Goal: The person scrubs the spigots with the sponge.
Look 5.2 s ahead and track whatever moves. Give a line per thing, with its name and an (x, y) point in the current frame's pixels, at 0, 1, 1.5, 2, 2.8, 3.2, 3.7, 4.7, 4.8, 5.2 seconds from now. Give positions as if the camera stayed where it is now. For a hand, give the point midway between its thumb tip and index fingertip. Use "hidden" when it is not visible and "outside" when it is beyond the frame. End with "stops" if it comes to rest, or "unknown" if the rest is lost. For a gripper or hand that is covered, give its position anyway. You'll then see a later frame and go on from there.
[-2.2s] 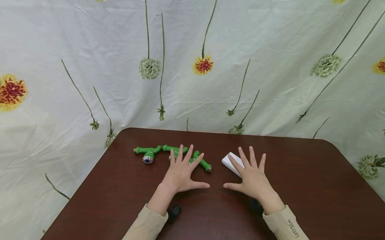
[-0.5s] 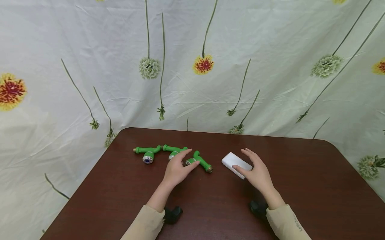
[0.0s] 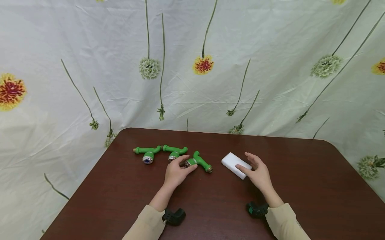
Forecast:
green plastic spigot: (199, 161) (199, 161) (199, 161) (198, 160) (202, 159) (206, 156) (212, 155) (217, 158) (214, 160) (213, 161)
white rectangular sponge: (236, 165) (236, 165) (236, 165) (237, 164) (236, 159) (235, 153) (229, 152) (230, 151) (226, 154) (226, 155)
left hand: (185, 159) (184, 163) (184, 163) (183, 162) (185, 160) (190, 158) (195, 157) (200, 159) stops
right hand: (233, 159) (231, 164) (231, 165) (231, 165) (232, 162) (231, 158) (225, 157) (226, 157) (222, 160) (223, 160)

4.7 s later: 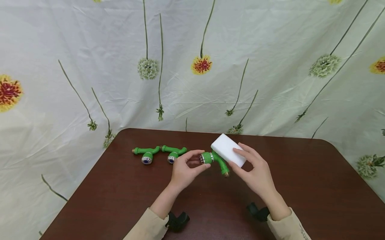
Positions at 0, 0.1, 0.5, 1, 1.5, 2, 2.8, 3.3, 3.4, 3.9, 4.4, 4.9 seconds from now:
green plastic spigot: (215, 158) (212, 160) (212, 161) (209, 161) (215, 153) (202, 152) (212, 150) (211, 151) (211, 151) (210, 154) (208, 152) (206, 152)
white rectangular sponge: (228, 151) (224, 153) (224, 155) (223, 155) (239, 147) (221, 160) (233, 152) (232, 151) (231, 152) (229, 152) (237, 149) (227, 152)
right hand: (225, 157) (221, 160) (222, 160) (220, 162) (233, 153) (218, 165) (229, 156) (226, 157) (226, 157) (224, 159) (231, 155) (223, 159)

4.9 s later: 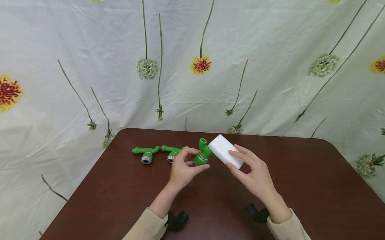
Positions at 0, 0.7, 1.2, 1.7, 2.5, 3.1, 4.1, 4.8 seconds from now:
green plastic spigot: (206, 152) (208, 153) (212, 155) (215, 159) (209, 157) (209, 159) (210, 159) (204, 160)
white rectangular sponge: (226, 151) (227, 152) (237, 147) (235, 146) (234, 148) (225, 151) (230, 151) (223, 157)
right hand: (223, 158) (223, 159) (232, 152) (231, 153) (228, 156) (221, 160) (224, 159) (220, 164)

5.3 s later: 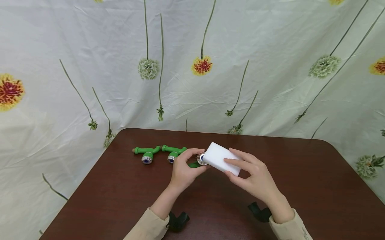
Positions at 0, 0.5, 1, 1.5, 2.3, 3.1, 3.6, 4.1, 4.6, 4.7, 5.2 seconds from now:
green plastic spigot: (202, 160) (201, 160) (195, 166) (196, 166) (202, 160) (205, 160) (204, 165) (207, 162) (206, 157) stops
white rectangular sponge: (223, 159) (222, 159) (215, 162) (216, 161) (222, 157) stops

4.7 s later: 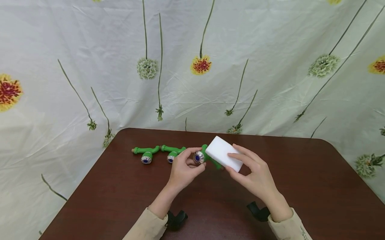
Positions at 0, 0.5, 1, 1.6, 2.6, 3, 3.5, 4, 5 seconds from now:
green plastic spigot: (205, 157) (205, 158) (206, 159) (205, 159) (206, 159) (203, 158) (205, 159) (204, 162) (209, 165)
left hand: (196, 157) (198, 159) (198, 160) (198, 161) (198, 161) (196, 160) (196, 160) (194, 155) (199, 165)

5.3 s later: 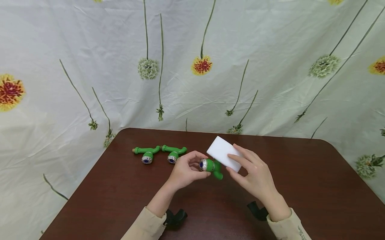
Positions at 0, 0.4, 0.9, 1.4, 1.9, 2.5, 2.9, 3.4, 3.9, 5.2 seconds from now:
green plastic spigot: (214, 166) (215, 163) (217, 162) (220, 162) (210, 163) (215, 162) (213, 156) (208, 159) (203, 165) (202, 165)
left hand: (201, 166) (199, 162) (200, 162) (201, 163) (200, 163) (199, 161) (195, 157) (191, 161) (188, 165) (167, 155)

